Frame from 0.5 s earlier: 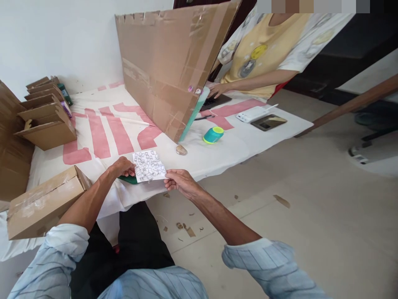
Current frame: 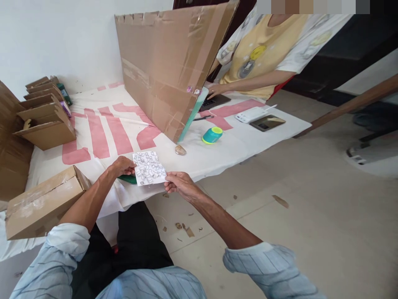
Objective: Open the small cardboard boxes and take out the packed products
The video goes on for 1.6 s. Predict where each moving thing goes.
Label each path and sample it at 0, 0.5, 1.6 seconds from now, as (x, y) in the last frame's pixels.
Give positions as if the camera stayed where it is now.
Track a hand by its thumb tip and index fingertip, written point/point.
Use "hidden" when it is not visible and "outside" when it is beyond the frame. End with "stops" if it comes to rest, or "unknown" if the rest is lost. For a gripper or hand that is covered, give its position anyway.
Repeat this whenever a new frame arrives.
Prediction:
patterned sticker sheet: (149, 168) (150, 168) (139, 165)
left hand: (138, 167)/(134, 167) (140, 166)/(135, 166) (130, 166)/(125, 165)
right hand: (162, 180)/(166, 179) (161, 181)/(164, 180) (157, 180)/(156, 180)

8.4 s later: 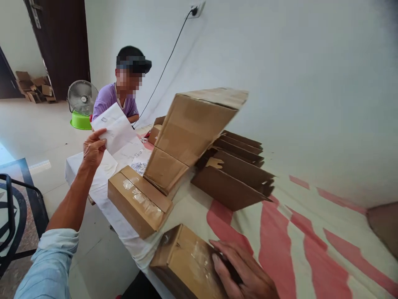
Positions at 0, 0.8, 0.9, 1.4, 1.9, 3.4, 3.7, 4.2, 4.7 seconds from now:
folded white paper: (114, 129) hidden hidden hidden hidden hidden hidden outside outside

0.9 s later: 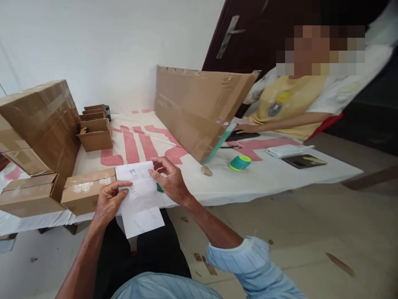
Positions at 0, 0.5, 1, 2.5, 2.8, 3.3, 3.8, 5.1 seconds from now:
folded white paper: (140, 199) (159, 202) (162, 205) (193, 193) (187, 189) (179, 186) (177, 188) (179, 189)
green utility knife: (159, 188) (159, 188) (159, 188) (155, 180) (136, 178) stops
small sticker: (133, 173) (155, 176) (162, 180) hidden hidden hidden (188, 165) (174, 168)
left hand: (132, 191)/(132, 186) (152, 191)/(153, 186) (156, 195)/(160, 189) (153, 185)/(162, 185) (137, 183)/(143, 182) (164, 194)/(174, 187) (169, 197)/(171, 193) (174, 208)/(178, 197)
right hand: (148, 170)/(147, 165) (160, 178)/(157, 176) (165, 179)/(162, 182) (205, 183)/(206, 188) (197, 176)/(198, 181) (182, 170)/(184, 174) (185, 166)/(187, 169) (176, 166)/(175, 170)

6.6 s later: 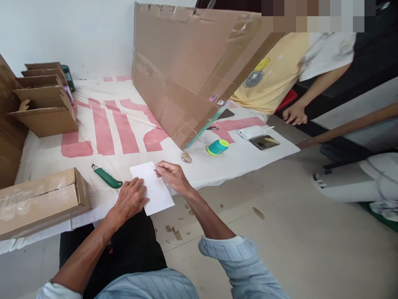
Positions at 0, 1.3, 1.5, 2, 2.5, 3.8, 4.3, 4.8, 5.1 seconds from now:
small sticker: (155, 169) (135, 172) (135, 173) (134, 172) (134, 172) (148, 176) (145, 183) stops
left hand: (146, 198)/(146, 193) (149, 203)/(146, 197) (149, 203)/(146, 198) (149, 203)/(147, 197) (148, 203)/(147, 197) (147, 195)/(144, 182) (143, 186)/(146, 182) stops
right hand: (154, 168)/(153, 172) (135, 173)/(135, 177) (136, 175)/(134, 178) (134, 171)/(137, 175) (134, 171)/(135, 172) (146, 173)/(146, 174) (143, 182)/(145, 184) (145, 180)/(146, 185) (146, 180)/(146, 185)

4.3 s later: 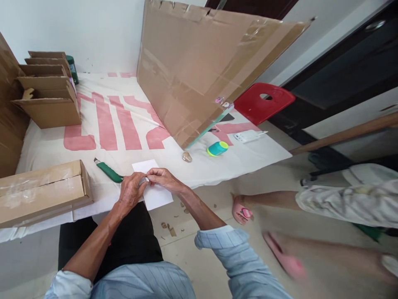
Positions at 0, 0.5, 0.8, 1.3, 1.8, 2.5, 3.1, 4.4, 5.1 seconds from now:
small sticker: (147, 179) (148, 179) (147, 179) (146, 180) (146, 180) (137, 168) (135, 169) stops
left hand: (145, 181)/(148, 178) (145, 182)/(147, 179) (145, 183)/(147, 179) (146, 183)/(147, 181) (146, 182)/(146, 182) (145, 195)/(144, 199) (145, 195)/(145, 199) (141, 202)/(149, 193) (140, 196)/(152, 189)
right hand: (146, 178)/(147, 180) (147, 175)/(148, 181) (148, 175)/(148, 181) (147, 179)/(149, 181) (148, 181)/(149, 182) (138, 168)/(136, 173) (136, 169)/(135, 174) (149, 166)/(150, 165) (152, 169)/(155, 172)

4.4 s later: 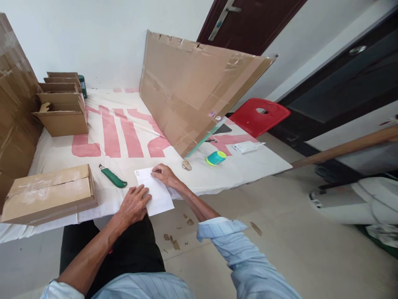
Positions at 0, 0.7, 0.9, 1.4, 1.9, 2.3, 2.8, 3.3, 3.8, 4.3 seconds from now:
folded white paper: (154, 191) (155, 185) (153, 180) (154, 166) (152, 167) (155, 169) stops
small taped cardboard box: (50, 195) (50, 195) (50, 195) (50, 195) (50, 195) (50, 195) (58, 195) (89, 193) (106, 190) (107, 190)
small sticker: (137, 174) (136, 174) (134, 166) (140, 152) (140, 153) (141, 156) stops
left hand: (144, 208)/(151, 199) (143, 201)/(155, 195) (143, 200)/(153, 191) (147, 201)/(151, 192) (146, 201)/(151, 194) (109, 215)/(113, 206) (14, 214)/(6, 205) (60, 220)/(46, 194) (73, 241)/(53, 196) (77, 254)/(58, 204)
right hand: (152, 174)/(152, 172) (154, 176)/(157, 179) (154, 167)/(156, 170) (157, 155)/(161, 156) (152, 173)/(149, 169) (124, 184)/(123, 177) (122, 180)/(121, 177) (115, 189)/(111, 176) (129, 184)/(124, 177) (132, 183)/(129, 182)

